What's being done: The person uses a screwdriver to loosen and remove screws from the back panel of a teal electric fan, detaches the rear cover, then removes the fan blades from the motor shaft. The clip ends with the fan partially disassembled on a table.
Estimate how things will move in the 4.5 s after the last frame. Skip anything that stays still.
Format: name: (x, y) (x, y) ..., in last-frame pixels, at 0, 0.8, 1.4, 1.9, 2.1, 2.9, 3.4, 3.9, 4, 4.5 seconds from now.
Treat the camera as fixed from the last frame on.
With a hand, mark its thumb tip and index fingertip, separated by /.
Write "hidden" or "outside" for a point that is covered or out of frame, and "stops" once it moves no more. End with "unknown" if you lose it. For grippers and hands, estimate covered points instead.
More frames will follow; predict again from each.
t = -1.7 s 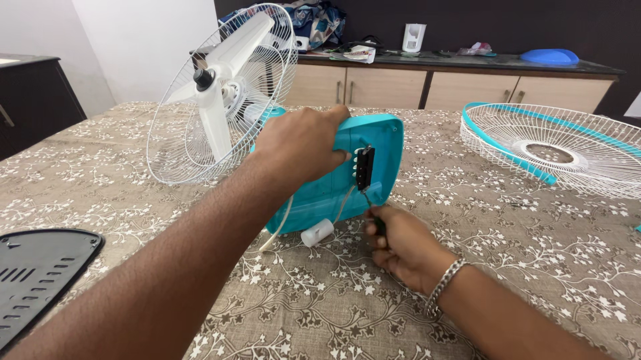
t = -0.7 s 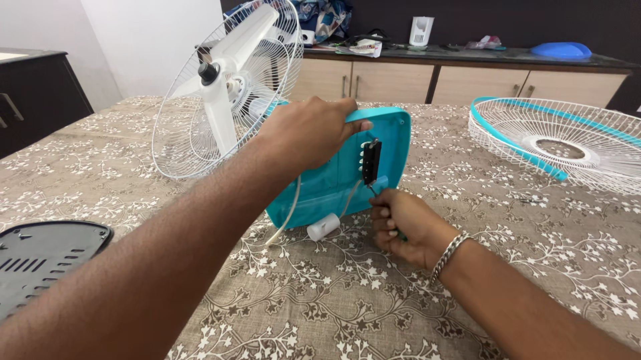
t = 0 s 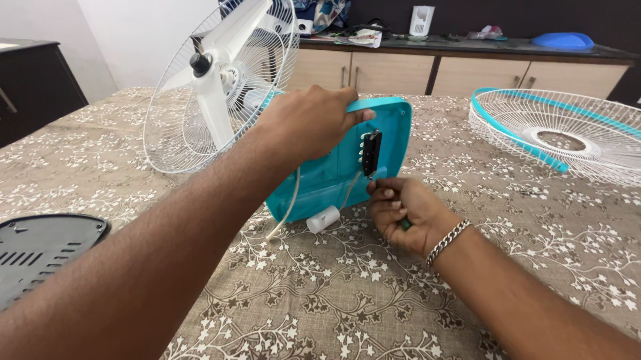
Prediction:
green-handled screwdriver: (392, 205) (396, 207) (376, 186) (407, 197) (414, 203) (392, 201) (391, 193) (386, 197) stops
right hand: (378, 183)/(379, 188) (380, 179)/(375, 184) (382, 203)/(383, 188) (389, 176)/(379, 179) (402, 180)/(396, 184) (386, 202)/(386, 200) (394, 203)/(396, 201) (385, 204)/(384, 206) (384, 203)/(380, 207) (384, 205)/(383, 213)

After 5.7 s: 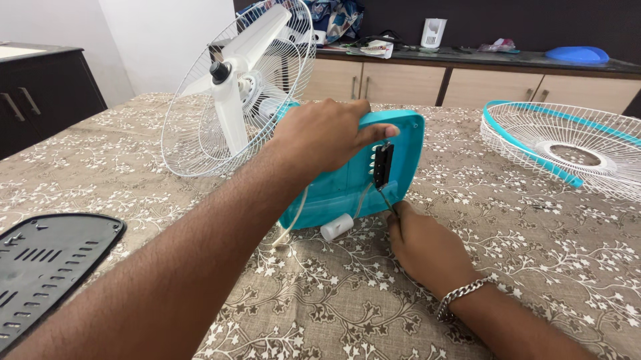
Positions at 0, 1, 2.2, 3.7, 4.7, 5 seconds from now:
teal and white table fan: (347, 172) (347, 169) (347, 170) (345, 169) (348, 159) (362, 157)
green-handled screwdriver: (393, 210) (397, 206) (395, 201) (412, 218) hidden hidden
left hand: (396, 133)/(357, 115) (395, 125)/(358, 116) (393, 125)/(361, 117) (390, 123)/(358, 114) (278, 145)/(299, 163) (301, 111)/(344, 134)
right hand: (391, 218)/(398, 218) (391, 207)/(390, 216) (393, 207)/(390, 204) (401, 188)/(399, 198) (414, 100)/(392, 123) (399, 127)/(382, 137)

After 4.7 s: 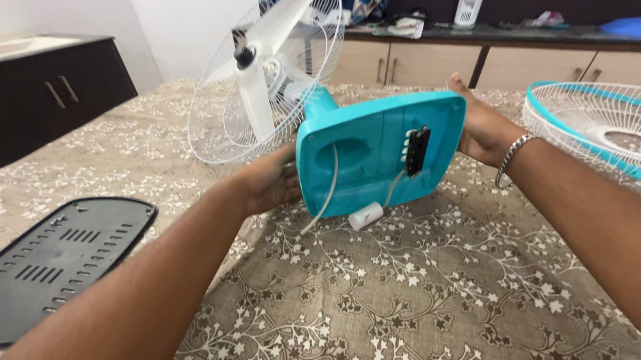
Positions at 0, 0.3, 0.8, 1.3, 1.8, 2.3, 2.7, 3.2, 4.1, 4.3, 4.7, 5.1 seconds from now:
teal and white table fan: (373, 153) (388, 149) (360, 160) (364, 162) (365, 169) stops
green-handled screwdriver: hidden hidden (452, 163) (456, 167) (478, 173) (381, 225) (380, 207) (379, 208) (383, 213) (390, 200) (379, 197) (421, 203)
white cylindrical capacitor: (366, 216) (366, 216) (366, 216) (366, 216) (366, 216) (371, 224) (358, 194) (353, 193) (360, 237) stops
small metal screw: hidden hidden hidden hidden hidden hidden hidden hidden hidden hidden (276, 181) (396, 163)
left hand: (301, 139)/(322, 157) (325, 103)/(369, 126) (332, 100)/(371, 120) (326, 104)/(356, 120) (289, 172)/(296, 181) (324, 246)/(305, 246) (257, 187)/(261, 198) (134, 224)/(137, 216) (145, 222)/(140, 220) (143, 215)/(137, 216) (264, 191)/(263, 191) (389, 172)/(387, 162)
right hand: (446, 89)/(420, 114) (429, 118)/(410, 129) (476, 107)/(425, 153) (426, 170)/(421, 165) (449, 171)/(447, 186) (369, 238)/(369, 212) (361, 208)/(361, 194) (354, 206)/(352, 197) (365, 227)/(370, 225) (363, 214)/(370, 221) (344, 202)/(333, 197) (408, 164)/(390, 176)

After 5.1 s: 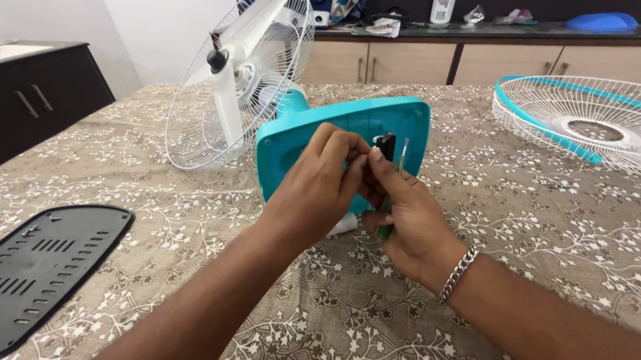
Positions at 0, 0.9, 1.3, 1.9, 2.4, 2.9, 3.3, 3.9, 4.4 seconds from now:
green-handled screwdriver: (395, 190) (475, 63) (430, 90) (405, 141) (406, 150) (386, 158) (377, 153) stops
white cylindrical capacitor: (344, 225) (341, 219) (350, 171) (336, 152) (332, 158) (336, 167) stops
left hand: (362, 161)/(359, 151) (341, 238)/(353, 215) (354, 182)/(355, 148) (339, 153)/(331, 127) (332, 165)/(325, 143) (337, 166)/(326, 154) (329, 163)/(325, 155) (330, 169)/(326, 159) (329, 166)/(326, 152)
right hand: (381, 153)/(364, 165) (427, 63)/(424, 65) (378, 103)/(383, 95) (364, 138)/(367, 134) (369, 146)/(367, 139) (355, 159)/(348, 152) (349, 156)/(343, 154) (345, 162)/(341, 157) (344, 158)/(340, 155)

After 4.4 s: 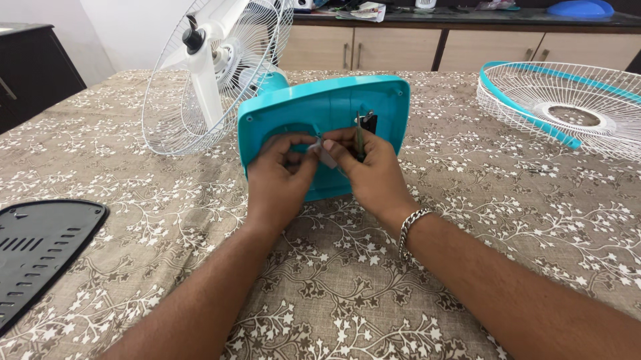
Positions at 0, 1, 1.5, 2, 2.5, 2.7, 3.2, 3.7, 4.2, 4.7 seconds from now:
green-handled screwdriver: (359, 141) (371, 160) (387, 150) (371, 130) (367, 136) (363, 140) (355, 145) stops
white cylindrical capacitor: (322, 154) (326, 161) (338, 162) (310, 144) (316, 147) (313, 146) (309, 147) (310, 146) (309, 145) (319, 153)
left hand: (314, 152)/(310, 138) (324, 196)/(329, 163) (345, 167)/(342, 146) (315, 142)/(312, 125) (318, 146)/(315, 130) (316, 148)/(308, 133) (315, 149)/(310, 135) (314, 151)/(310, 133) (314, 152)/(308, 132) (326, 172)/(310, 147)
right hand: (329, 143)/(325, 141) (344, 157)/(344, 154) (356, 145)/(354, 140) (335, 129)/(333, 125) (337, 132)/(334, 129) (335, 137)/(332, 135) (327, 145)/(321, 143) (326, 140)/(322, 139) (322, 137)/(316, 131) (324, 141)/(322, 132)

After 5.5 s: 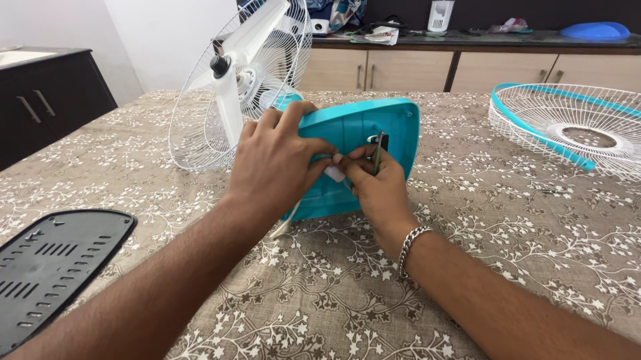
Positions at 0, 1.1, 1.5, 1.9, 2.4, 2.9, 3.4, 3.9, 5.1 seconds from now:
green-handled screwdriver: (378, 156) (349, 179) (354, 181) (354, 178) (353, 198) (361, 190) (359, 194) stops
left hand: (328, 167)/(323, 154) (330, 170)/(328, 156) (332, 169)/(330, 155) (331, 171)/(328, 155) (330, 171)/(327, 157) (331, 170)/(327, 155) (330, 169)/(328, 154) (331, 169)/(327, 156) (314, 158)/(315, 115)
right hand: (340, 156)/(350, 157) (351, 188)/(349, 183) (352, 185)/(350, 186) (350, 185)/(356, 181) (351, 179)/(344, 191) (353, 173)/(344, 181) (347, 168)/(343, 179) (348, 168)/(336, 181) (343, 165)/(339, 183)

